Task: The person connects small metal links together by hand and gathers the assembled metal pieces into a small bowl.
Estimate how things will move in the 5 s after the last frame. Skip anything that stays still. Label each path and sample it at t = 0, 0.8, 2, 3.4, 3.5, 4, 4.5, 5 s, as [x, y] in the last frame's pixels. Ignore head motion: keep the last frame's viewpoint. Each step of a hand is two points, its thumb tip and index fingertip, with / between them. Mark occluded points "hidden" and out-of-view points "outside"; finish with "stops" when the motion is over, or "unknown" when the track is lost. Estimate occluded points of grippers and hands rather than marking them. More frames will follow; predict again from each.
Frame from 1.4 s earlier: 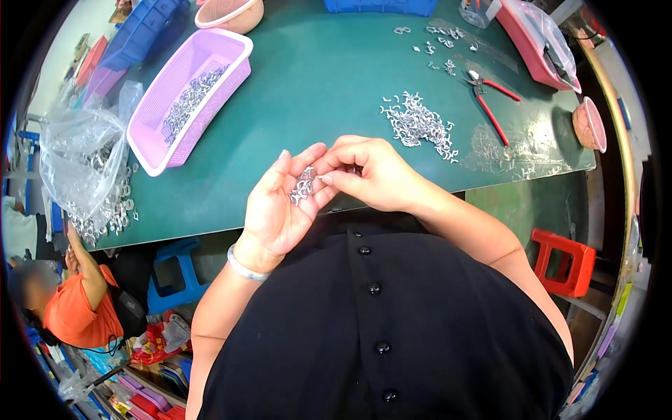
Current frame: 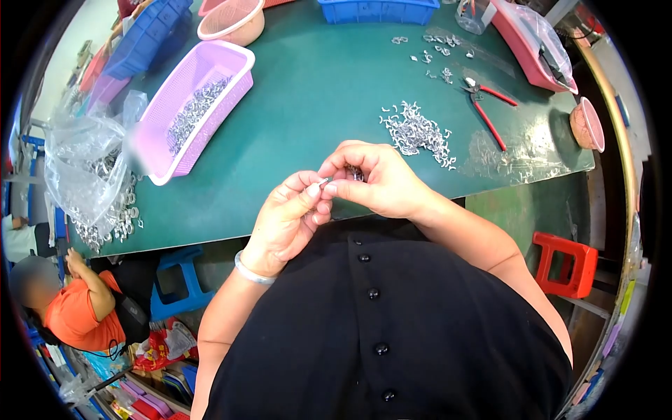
bunch of small silver metal links: hidden [315, 197] [305, 206] [296, 198] [300, 201] [298, 204] [299, 207] [297, 200]
left hand: [315, 184]/[322, 181] [301, 168]/[327, 162] [309, 176]/[317, 182] [279, 164]/[314, 158] [282, 164]/[318, 159] [295, 169]/[321, 163] [302, 174]/[321, 173] [281, 163]/[320, 161]
right hand: [330, 189]/[326, 177] [327, 187]/[318, 179] [327, 171]/[324, 178] [337, 174]/[331, 170] [329, 181]/[323, 177] [327, 176]/[327, 179] [339, 162]/[336, 171] [355, 153]/[346, 154]

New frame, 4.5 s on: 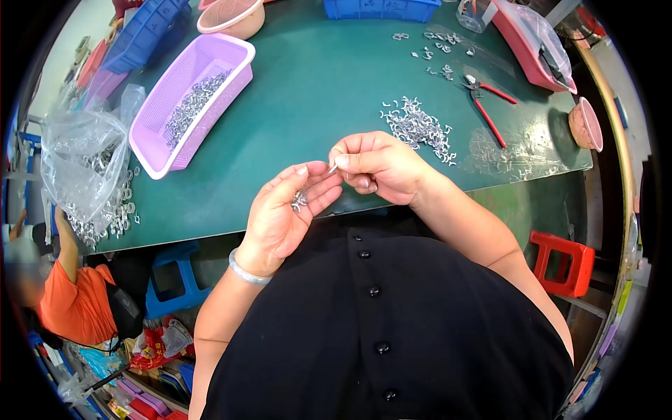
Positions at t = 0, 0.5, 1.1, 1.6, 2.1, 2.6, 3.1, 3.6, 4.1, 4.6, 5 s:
bunch of small silver metal links: [298, 201] [296, 193] [306, 198] [305, 207] [306, 207] [311, 207] [311, 207] [305, 198] stops
bunch of small silver metal pieces: [355, 162] [357, 163] [349, 175] [353, 172] [357, 169] [362, 166] [358, 167] [349, 164] [348, 178] [354, 168] [359, 162]
left hand: [301, 167]/[320, 166] [281, 156]/[319, 154] [283, 155]/[327, 154] [310, 173]/[322, 180] [308, 172]/[323, 178] [316, 174]/[325, 181] [316, 173]/[324, 179] [277, 155]/[327, 154] [279, 155]/[333, 154] [309, 173]/[327, 172] [308, 171]/[327, 177]
right hand: [339, 155]/[336, 164] [356, 146]/[347, 146] [324, 179]/[321, 178] [332, 173]/[332, 171] [336, 168]/[333, 165] [336, 177]/[335, 174] [331, 175]/[325, 171] [337, 180]/[324, 174] [325, 186]/[318, 185] [330, 172]/[327, 171] [331, 169]/[329, 171]

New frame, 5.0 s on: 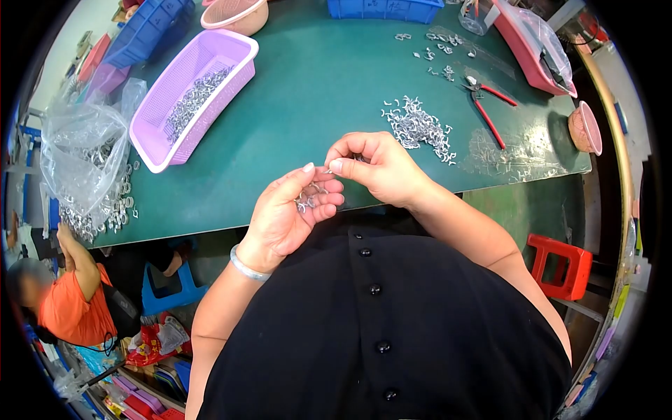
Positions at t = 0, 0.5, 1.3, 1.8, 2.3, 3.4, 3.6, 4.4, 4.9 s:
bunch of small silver metal pieces: [360, 159] [358, 162] [357, 162] [355, 161] hidden [357, 170] [360, 166] [357, 168] [349, 172]
left hand: [309, 167]/[328, 172] [315, 173]/[326, 173] [318, 176]/[327, 171] [285, 157]/[321, 159] [285, 159]/[324, 158] [314, 172]/[322, 178] [311, 170]/[320, 177] [284, 153]/[330, 156] [290, 155]/[335, 159]
right hand: [332, 164]/[330, 167] [334, 171]/[328, 171] [333, 171]/[328, 170] [353, 149]/[349, 146] [333, 181]/[326, 174] [333, 180]/[330, 178] [335, 173]/[330, 172] [344, 154]/[343, 154] [327, 182]/[323, 177]

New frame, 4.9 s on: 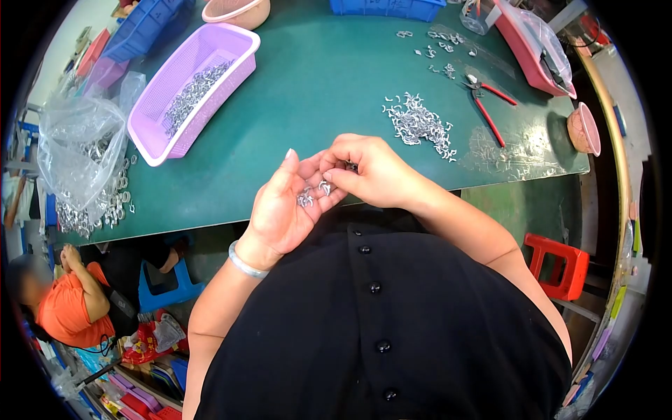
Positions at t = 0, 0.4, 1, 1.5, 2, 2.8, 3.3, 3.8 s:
bunch of small silver metal pieces: [351, 166] [353, 164] [357, 160] [360, 157] [353, 176] [369, 172] [369, 167] hidden
left hand: [291, 148]/[336, 153] [310, 162]/[332, 170] [317, 164]/[328, 175] [293, 154]/[322, 161] [291, 154]/[325, 155] [299, 157]/[328, 158] [299, 156]/[329, 157] [295, 153]/[330, 153]
right hand: [328, 176]/[325, 171] [335, 160]/[332, 165] [331, 159]/[332, 167] [359, 136]/[353, 145] [331, 185]/[328, 180] [343, 156]/[346, 162] [348, 149]/[349, 157] [346, 161]/[340, 158]

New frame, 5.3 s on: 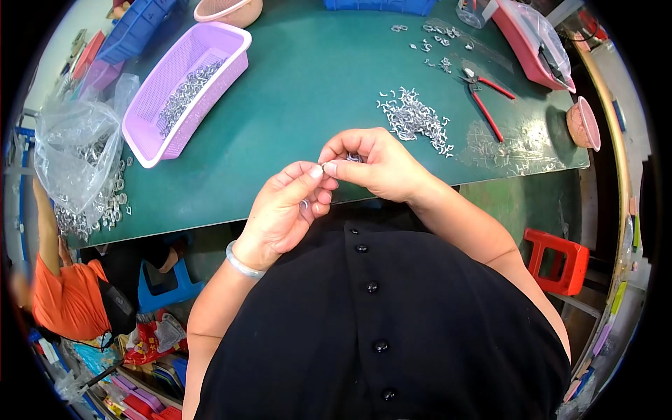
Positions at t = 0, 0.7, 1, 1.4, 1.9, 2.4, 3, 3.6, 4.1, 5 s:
bunch of small silver metal links: [304, 204] [294, 194] [296, 194] [294, 194] [300, 202] [303, 205] [304, 193] [308, 195] [335, 142] [383, 107]
left hand: [314, 167]/[320, 173] [286, 151]/[320, 150] [288, 151]/[327, 151] [293, 153]/[325, 154] [310, 165]/[325, 174] [313, 166]/[326, 172] [272, 143]/[334, 148] [272, 139]/[344, 149] [308, 86]/[375, 103] [367, 52]/[414, 81]
right hand: [329, 166]/[324, 165] [352, 145]/[346, 142] [329, 168]/[322, 161] [330, 167]/[328, 165] [332, 167]/[326, 163] [333, 171]/[323, 164] [324, 173]/[317, 173] [321, 186]/[319, 183] [349, 133]/[351, 127] [407, 89]/[403, 89]

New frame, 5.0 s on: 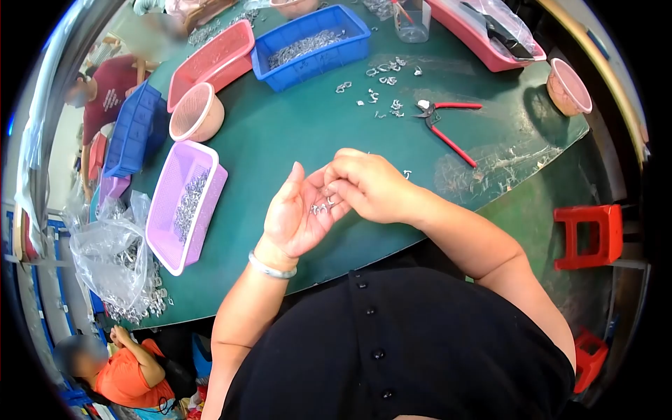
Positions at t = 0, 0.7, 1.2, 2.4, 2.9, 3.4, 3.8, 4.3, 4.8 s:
bunch of small silver metal links: [322, 206] [321, 197] [319, 190] hidden [289, 257] [284, 261] stops
bunch of small silver metal pieces: hidden hidden [382, 158] [326, 221] [332, 235] [318, 239] [315, 233] [317, 232] hidden
left hand: [294, 161]/[346, 166] [289, 21]/[295, 26] [335, 156]/[349, 172] [294, 233]/[303, 243] [273, 222]/[304, 222] [260, 230]/[296, 220] [267, 235]/[292, 236] [283, 245]/[288, 250] [269, 233]/[294, 235]
right hand: [336, 184]/[334, 184] [397, 134]/[395, 138] [361, 157]/[361, 159] [306, 228]/[301, 227] [308, 217]/[308, 219] [303, 251]/[299, 245] [299, 248]/[297, 244] [301, 247]/[295, 235] [299, 234]/[300, 228]

